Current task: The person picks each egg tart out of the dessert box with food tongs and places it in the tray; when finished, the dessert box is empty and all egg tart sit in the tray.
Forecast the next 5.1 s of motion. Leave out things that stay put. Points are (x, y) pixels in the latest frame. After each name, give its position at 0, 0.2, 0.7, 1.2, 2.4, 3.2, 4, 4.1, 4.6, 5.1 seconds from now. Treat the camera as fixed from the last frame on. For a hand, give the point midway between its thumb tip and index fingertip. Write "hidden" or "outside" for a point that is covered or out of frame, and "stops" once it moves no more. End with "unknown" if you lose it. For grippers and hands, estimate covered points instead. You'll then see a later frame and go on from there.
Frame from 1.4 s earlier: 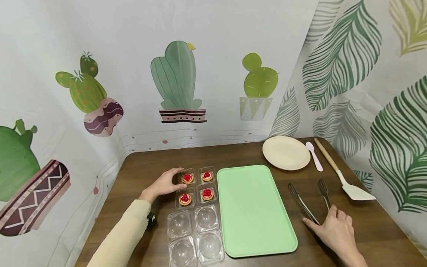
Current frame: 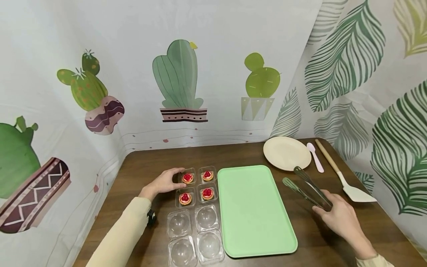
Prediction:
green food tongs: (313, 193) (307, 186) (288, 175) (266, 169) (220, 168) (205, 171) stops
right hand: (319, 200) (312, 192) (293, 177) (269, 171) (221, 169) (210, 172) (208, 176) stops

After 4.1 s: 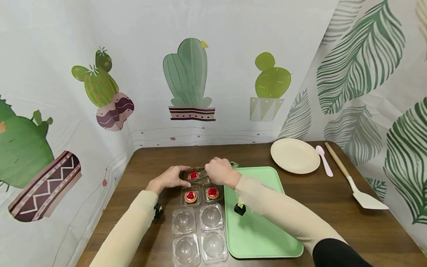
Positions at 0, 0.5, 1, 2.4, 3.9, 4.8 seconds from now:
green food tongs: (209, 173) (209, 173) (210, 172) (238, 165) (257, 177) (259, 180)
egg tart with red topping: (193, 176) (193, 176) (192, 176) (216, 163) (235, 174) (237, 176)
right hand: (213, 176) (213, 176) (215, 177) (238, 167) (258, 180) (260, 182)

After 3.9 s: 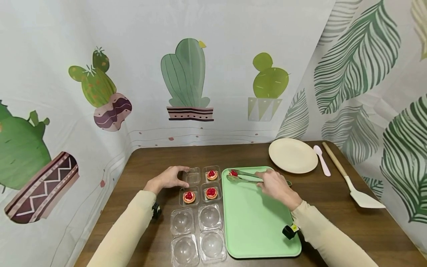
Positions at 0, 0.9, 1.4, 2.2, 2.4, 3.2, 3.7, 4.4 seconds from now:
green food tongs: (256, 177) (257, 179) (257, 182) (258, 181) (258, 179) (251, 172) (242, 169) (236, 170)
right hand: (256, 180) (259, 182) (258, 184) (259, 182) (259, 181) (252, 172) (242, 170) (237, 170)

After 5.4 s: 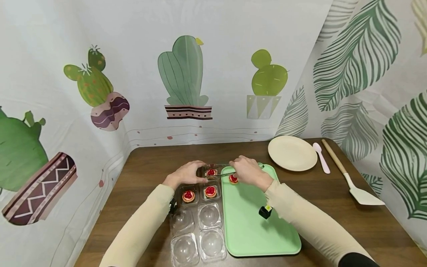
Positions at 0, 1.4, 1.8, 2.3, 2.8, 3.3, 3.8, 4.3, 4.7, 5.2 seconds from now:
green food tongs: (231, 169) (230, 170) (230, 168) (234, 165) (241, 163) (250, 163) (259, 165) (267, 169) (271, 174) (272, 178)
egg tart with red topping: (211, 173) (211, 172) (211, 171) (213, 166) (218, 163) (226, 161) (235, 162) (242, 165) (247, 169) (248, 175)
right hand: (233, 170) (232, 172) (231, 169) (234, 166) (241, 164) (250, 164) (260, 167) (267, 171) (272, 176) (274, 180)

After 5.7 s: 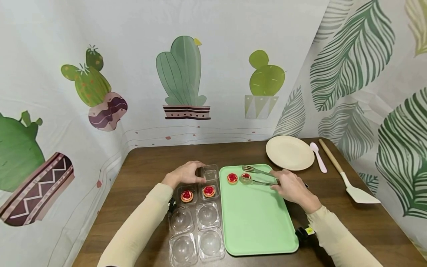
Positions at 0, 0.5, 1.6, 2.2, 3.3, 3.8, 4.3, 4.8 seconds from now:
green food tongs: (270, 178) (270, 178) (255, 172) (235, 182) (230, 186) (230, 185) (231, 183) (239, 179)
egg tart with red topping: (209, 191) (209, 191) (209, 191) (209, 191) (211, 193) (211, 191) (212, 188) (216, 182)
left hand: (207, 174) (207, 174) (205, 172) (204, 188) (205, 193) stops
right hand: (271, 180) (271, 180) (256, 174) (236, 183) (232, 188) (232, 187) (233, 186) (239, 181)

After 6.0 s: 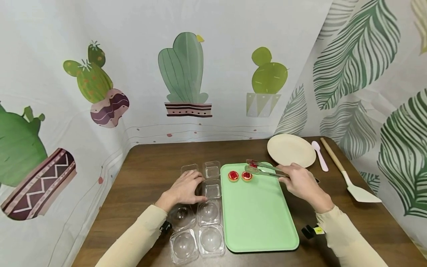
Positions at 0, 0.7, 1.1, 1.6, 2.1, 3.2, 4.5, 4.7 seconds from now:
green food tongs: (278, 171) (286, 173) (288, 175) (289, 178) (289, 179) (280, 173) (223, 176) (216, 179)
egg tart with red topping: (253, 165) (262, 166) (265, 169) (265, 171) (266, 172) stops
right hand: (278, 174) (287, 176) (290, 177) (290, 179) (291, 180) (282, 175) (223, 177) (217, 180)

